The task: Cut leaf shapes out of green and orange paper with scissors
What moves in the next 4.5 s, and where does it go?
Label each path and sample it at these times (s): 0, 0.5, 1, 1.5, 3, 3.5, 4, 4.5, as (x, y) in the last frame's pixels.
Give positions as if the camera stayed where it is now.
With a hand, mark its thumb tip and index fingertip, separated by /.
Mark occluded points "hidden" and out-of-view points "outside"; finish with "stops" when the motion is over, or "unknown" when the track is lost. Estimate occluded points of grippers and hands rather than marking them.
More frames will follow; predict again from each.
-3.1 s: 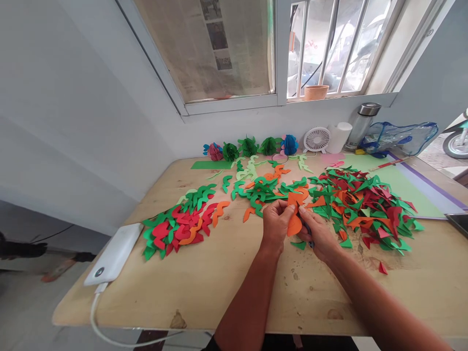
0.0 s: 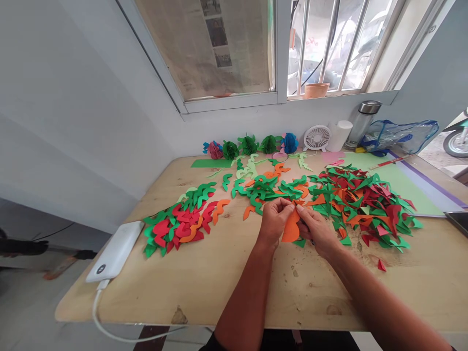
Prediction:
orange paper piece: (292, 224) (290, 225) (290, 217) (290, 204) (284, 197) stops
small black scissors: (303, 223) (302, 222) (303, 215) (310, 209) (302, 216) stops
left hand: (296, 207)/(293, 211) (295, 208)/(292, 213) (291, 201)/(288, 206) (288, 198)/(285, 202) (291, 200)/(292, 203) (292, 200)/(290, 207) stops
right hand: (297, 206)/(305, 225) (296, 206)/(305, 225) (300, 203)/(302, 220) (296, 207)/(303, 213) (300, 202)/(297, 220) (301, 202)/(304, 224) stops

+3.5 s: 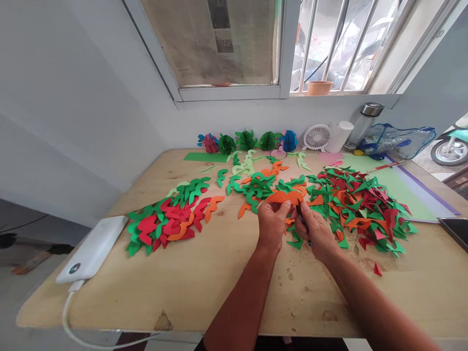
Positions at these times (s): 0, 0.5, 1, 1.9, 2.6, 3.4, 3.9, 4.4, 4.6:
orange paper piece: (284, 197) (285, 197) (285, 197) (284, 197) (286, 197) (282, 194) (301, 201) (299, 201) (293, 198)
small black scissors: (302, 217) (302, 216) (302, 216) (301, 218) (302, 219) (302, 213) (321, 207) (315, 208) (307, 215)
left hand: (292, 201)/(290, 208) (293, 199)/(291, 208) (293, 199)/(291, 210) (292, 199)/(292, 205) (291, 199)/(289, 204) (286, 198)/(280, 201) (306, 210)/(300, 213) (300, 206)/(295, 209) (294, 203)/(289, 206)
right hand: (301, 203)/(302, 226) (302, 203)/(303, 227) (302, 203)/(302, 227) (299, 204)/(294, 222) (300, 204)/(296, 223) (301, 204)/(295, 216) (310, 201)/(311, 208) (306, 202)/(306, 212) (308, 200)/(299, 214)

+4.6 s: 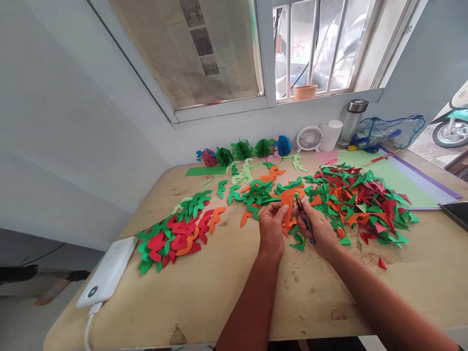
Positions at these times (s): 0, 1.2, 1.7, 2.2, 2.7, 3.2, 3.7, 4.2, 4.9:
right hand: (302, 201)/(297, 215) (295, 205)/(293, 226) (295, 207)/(294, 227) (295, 206)/(293, 227) (293, 207)/(295, 229) (292, 207)/(296, 229) (294, 207)/(295, 228) (295, 207)/(298, 228) (295, 206)/(300, 228)

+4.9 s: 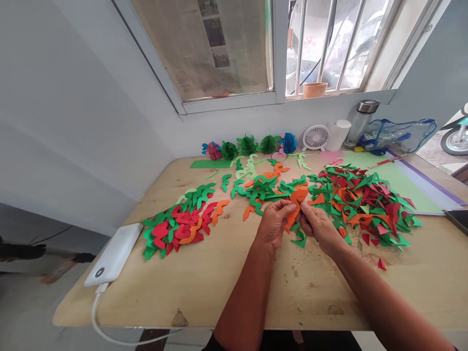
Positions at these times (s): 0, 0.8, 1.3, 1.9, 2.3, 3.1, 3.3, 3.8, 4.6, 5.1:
small black scissors: (303, 215) (302, 216) (302, 215) (302, 215) (302, 216) (303, 216) (303, 216) (303, 215) (307, 225) hidden
left hand: (298, 205)/(293, 207) (292, 201)/(289, 204) stops

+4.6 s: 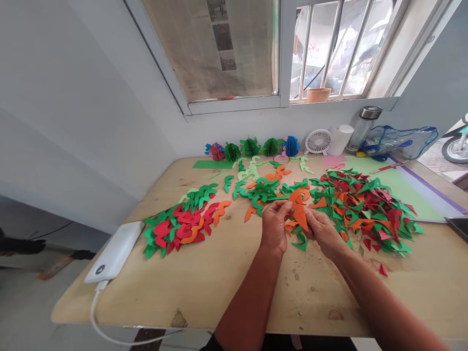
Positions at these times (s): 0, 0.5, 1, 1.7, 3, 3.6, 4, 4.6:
left hand: (293, 202)/(290, 208) (294, 203)/(292, 209) (296, 203)/(292, 208) (295, 202)/(291, 208) (297, 204)/(294, 207) (301, 206)/(298, 210) stops
right hand: (301, 207)/(307, 227) (302, 207)/(305, 224) (301, 207)/(301, 221) (304, 205)/(298, 222) (300, 209)/(301, 223) (303, 206)/(309, 225) stops

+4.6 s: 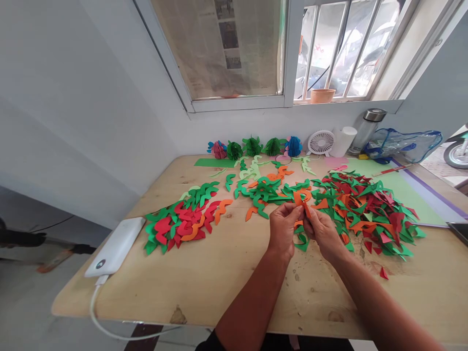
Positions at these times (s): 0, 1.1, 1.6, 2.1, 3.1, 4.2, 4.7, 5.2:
orange paper piece: (303, 203) (308, 208) (306, 205) (307, 205) (310, 204) (318, 216) (314, 221) (313, 223)
small black scissors: hidden hidden hidden hidden hidden (320, 231) (327, 206) (321, 207)
right hand: (307, 206)/(312, 229) (305, 207)/(302, 224) (307, 207)/(304, 225) (309, 208)/(311, 229) (313, 208)/(312, 233) (313, 204)/(315, 219) (316, 203)/(318, 210) (312, 204)/(308, 210)

